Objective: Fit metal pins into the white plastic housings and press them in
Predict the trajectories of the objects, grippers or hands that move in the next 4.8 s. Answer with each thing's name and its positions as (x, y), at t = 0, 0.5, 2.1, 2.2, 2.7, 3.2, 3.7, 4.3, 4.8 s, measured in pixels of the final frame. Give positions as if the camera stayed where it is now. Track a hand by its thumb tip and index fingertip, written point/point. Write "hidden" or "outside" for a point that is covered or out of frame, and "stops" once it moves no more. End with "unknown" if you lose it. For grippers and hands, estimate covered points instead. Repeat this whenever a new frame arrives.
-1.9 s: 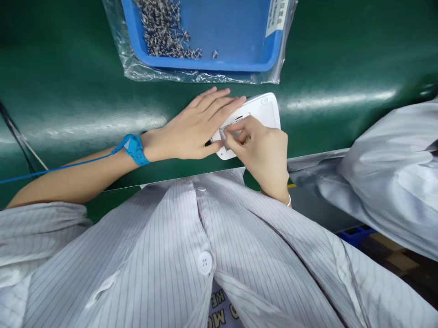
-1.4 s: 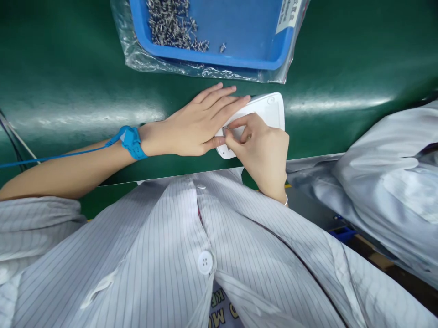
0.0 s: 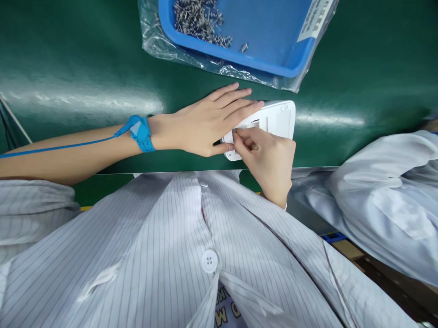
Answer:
white plastic housing: (264, 125) (260, 128) (259, 127) (260, 130) (253, 138) (254, 133) (251, 139) (257, 133) (254, 136)
left hand: (238, 148)/(265, 108) (238, 135)/(265, 106) (230, 122)/(254, 111) (229, 123)/(256, 113) (227, 123)/(255, 113) (225, 124)/(257, 114) (228, 124)/(255, 113) (229, 124)/(258, 108) (237, 127)/(251, 100)
right hand: (236, 135)/(238, 139) (250, 129)/(248, 129) unknown

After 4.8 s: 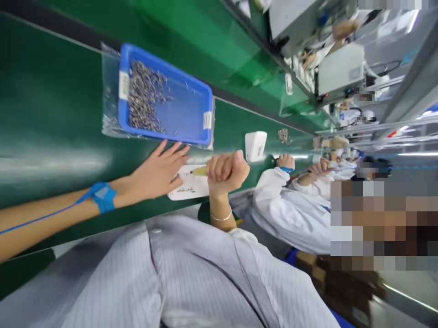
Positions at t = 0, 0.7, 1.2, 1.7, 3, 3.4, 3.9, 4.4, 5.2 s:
white plastic housing: (192, 181) (185, 184) (193, 180) (191, 180) outside outside hidden hidden hidden
white plastic housing: (256, 146) (256, 146) (256, 146) (256, 146) (254, 143) (195, 181) (194, 175) stops
yellow-handled pressing tool: (201, 170) (185, 171) hidden hidden hidden hidden hidden hidden hidden
left hand: (179, 176)/(186, 158) (182, 178)/(188, 159) (181, 183)/(192, 162) (197, 199)/(212, 166) (173, 204)/(200, 211) (184, 189)/(193, 169) (185, 194)/(195, 162) (186, 198)/(194, 165) (184, 196)/(194, 166)
right hand: (237, 150)/(223, 178) (223, 149)/(214, 178) unknown

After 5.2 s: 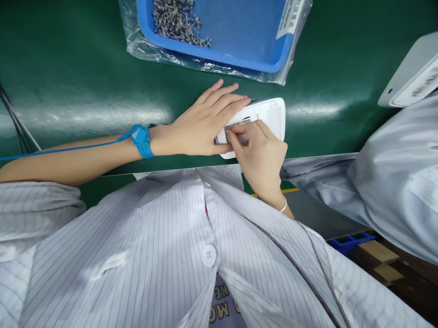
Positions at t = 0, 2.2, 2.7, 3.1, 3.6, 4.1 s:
white plastic housing: (254, 122) (242, 139) (256, 132) (251, 131) (240, 136) (246, 137)
yellow-handled pressing tool: hidden (261, 123) (246, 142) (242, 132) (238, 117) (246, 131)
left hand: (235, 149)/(255, 106) (231, 129)/(255, 107) (232, 141)/(252, 111) (232, 142)/(255, 107) (234, 144)/(257, 108) (232, 148)/(253, 112)
right hand: (233, 129)/(233, 133) (325, 109)/(248, 83) (313, 200)/(256, 185) unknown

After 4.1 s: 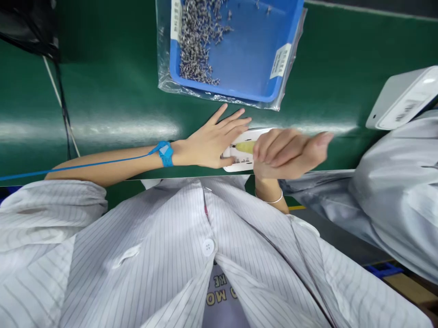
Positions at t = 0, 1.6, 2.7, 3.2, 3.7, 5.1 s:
white plastic housing: (246, 151) (253, 145) outside stops
yellow-handled pressing tool: (246, 147) (292, 124) (257, 74) (257, 74) (257, 74) hidden
left hand: (235, 160)/(252, 131) (253, 166)/(272, 123) outside (242, 24)/(235, 22) (237, 35)/(234, 24) (254, 54)/(250, 57)
right hand: (334, 135)/(276, 169) (294, 123)/(266, 136) (243, 23)/(236, 13) (249, 27)/(231, 25) (238, 28)/(244, 36) (403, 99)/(401, 101)

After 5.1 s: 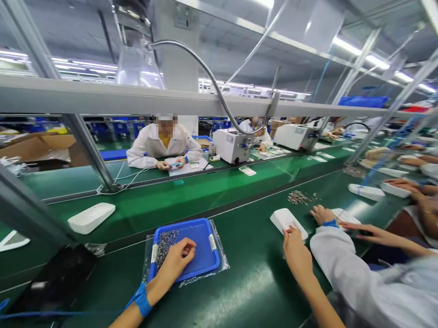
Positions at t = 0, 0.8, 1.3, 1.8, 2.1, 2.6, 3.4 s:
white plastic housing: (289, 224) (235, 318) outside (226, 327) (226, 323) (231, 315) (229, 313)
small metal pin: hidden hidden hidden outside outside (215, 321) (214, 319)
left hand: (196, 249)/(197, 248) (203, 274)/(204, 268) (188, 247)/(193, 240) (194, 271)/(200, 259) outside/(224, 312) outside/(222, 306) outside/(226, 293)
right hand: (286, 232)/(290, 231) (219, 311)/(223, 309) (212, 318)/(215, 318) outside outside (217, 321)/(224, 326) (218, 320)/outside

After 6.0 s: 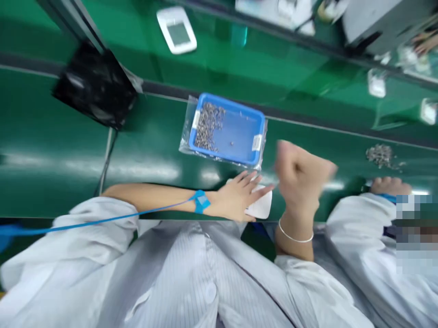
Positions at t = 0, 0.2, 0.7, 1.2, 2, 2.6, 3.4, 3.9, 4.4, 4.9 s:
white plastic housing: (256, 201) hidden (217, 9) hidden hidden hidden hidden hidden hidden hidden
left hand: (254, 219)/(270, 187) (249, 219)/(267, 181) (210, 37)/(197, 29) (260, 125)/(251, 127) (250, 137)/(234, 139) (265, 133)/(245, 140) (267, 136)/(241, 147) (258, 148)/(238, 150) (245, 143)/(234, 143) (250, 133)/(238, 140)
right hand: (274, 162)/(263, 174) (245, 138)/(238, 131) (229, 143)/(227, 141) (247, 128)/(242, 125) (235, 137)/(237, 135) (247, 133)/(245, 138) (249, 138)/(248, 144) (247, 145)/(245, 144) (249, 147)/(247, 144) (246, 144)/(243, 143)

